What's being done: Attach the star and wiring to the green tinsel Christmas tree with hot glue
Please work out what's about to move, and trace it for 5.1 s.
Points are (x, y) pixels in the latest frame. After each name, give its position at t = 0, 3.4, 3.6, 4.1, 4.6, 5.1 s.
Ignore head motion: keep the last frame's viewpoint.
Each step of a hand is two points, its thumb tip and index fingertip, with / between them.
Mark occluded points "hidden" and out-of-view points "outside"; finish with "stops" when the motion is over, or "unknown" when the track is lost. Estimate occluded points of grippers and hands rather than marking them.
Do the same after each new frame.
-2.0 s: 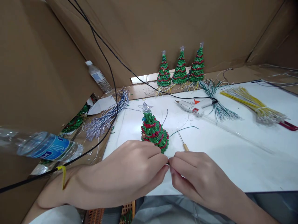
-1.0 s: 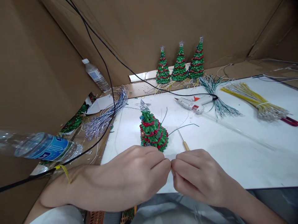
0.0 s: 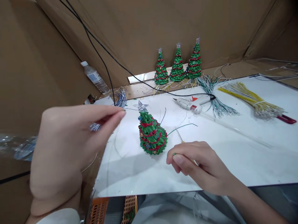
white hot glue gun: (192, 103) hidden (211, 133) (200, 134) (195, 135) (195, 134)
left hand: (121, 123)/(122, 116) (130, 112)/(140, 110) (132, 113)/(139, 109) (131, 114)/(139, 110) stops

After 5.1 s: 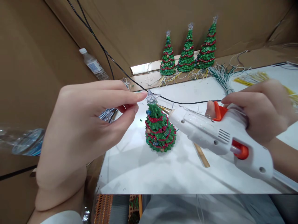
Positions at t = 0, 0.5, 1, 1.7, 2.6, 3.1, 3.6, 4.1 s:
green tinsel Christmas tree with star: (160, 129) (160, 128) (166, 126) (170, 125) stops
white hot glue gun: (223, 133) hidden hidden (212, 107) (208, 105) (215, 104) (212, 103) (212, 103)

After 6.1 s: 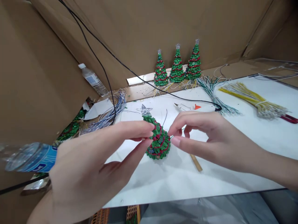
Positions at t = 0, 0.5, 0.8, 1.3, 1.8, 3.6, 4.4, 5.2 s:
green tinsel Christmas tree with star: (156, 137) (156, 137) (156, 137) (156, 134) (155, 134) (163, 131) (160, 133) (167, 134)
awl with wooden handle: (195, 160) (195, 160) (195, 160) (195, 160) (195, 160) (195, 160) (178, 132) (169, 134)
left hand: (141, 138)/(150, 131) (145, 147)/(161, 135) unknown
right hand: (172, 143)/(170, 142) (155, 147)/(156, 145) (153, 133)/(154, 133) (147, 123)/(152, 125) (148, 121)/(153, 121) (220, 132)/(216, 129) (178, 137)/(171, 140) (169, 139)/(172, 151)

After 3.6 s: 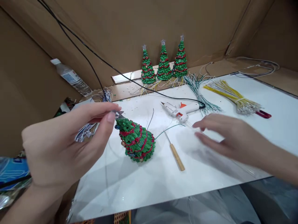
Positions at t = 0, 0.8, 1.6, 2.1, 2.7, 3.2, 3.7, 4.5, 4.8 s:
green tinsel Christmas tree with star: (136, 139) (126, 144) (134, 145) (135, 146) (135, 146) (135, 145) (134, 147) (133, 147) (132, 147)
awl with wooden handle: (175, 153) (156, 138) (145, 140) (145, 141) (144, 141) stops
left hand: (111, 120)/(114, 108) (114, 118)/(121, 112) (121, 122)/(124, 115) (123, 134)/(122, 114) (124, 134)/(122, 114) (122, 135)/(123, 114) (123, 134)/(123, 115) (123, 137)/(126, 116) (121, 139)/(126, 116)
right hand: (200, 133)/(197, 130) (156, 142)/(150, 145) (146, 145)/(150, 158) (146, 146)/(149, 157) (146, 146)/(150, 160) (145, 146)/(153, 159) (144, 146)/(153, 159) (143, 145)/(154, 158) (143, 145)/(152, 159)

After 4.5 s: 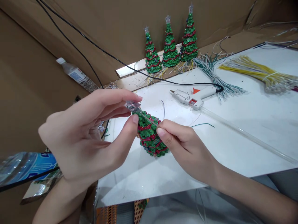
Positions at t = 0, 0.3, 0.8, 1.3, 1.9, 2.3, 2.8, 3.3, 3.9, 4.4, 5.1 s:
green tinsel Christmas tree with star: (151, 133) (150, 133) (150, 134) (150, 134) (155, 132) (155, 124) (155, 121) (155, 122) (153, 122) stops
awl with wooden handle: (158, 127) (158, 127) (157, 127) (158, 127) (161, 119) (154, 115) (147, 114) (147, 113) (148, 115) stops
left hand: (137, 124)/(138, 99) (135, 127)/(138, 99) (136, 126)/(140, 99) (135, 126)/(139, 99) (135, 112)/(136, 98) (126, 98)/(128, 94) (134, 113)/(135, 95) (136, 113)/(131, 97) (134, 110)/(132, 97) (132, 110)/(129, 98) (128, 103)/(130, 95)
right hand: (159, 132)/(173, 146) (159, 132)/(170, 146) (158, 133)/(174, 145) (159, 133)/(171, 146) (160, 123)/(171, 135) (150, 115)/(163, 124) (145, 113)/(157, 122) (145, 114)/(159, 124) (147, 117)/(161, 128) (145, 115)/(158, 130) (146, 119)/(160, 127)

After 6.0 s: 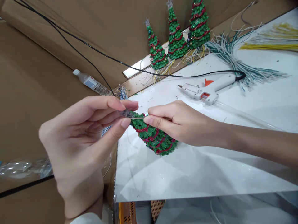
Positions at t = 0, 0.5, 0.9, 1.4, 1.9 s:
green tinsel Christmas tree with star: (153, 134) (153, 132) (153, 131) (145, 120) (143, 119)
awl with wooden handle: (147, 118) (150, 120) (171, 127) (153, 115) (145, 108)
right hand: (144, 120)/(164, 130) (147, 122)/(168, 127) (167, 127)/(191, 133) (157, 114)/(174, 118) (153, 105)/(170, 117)

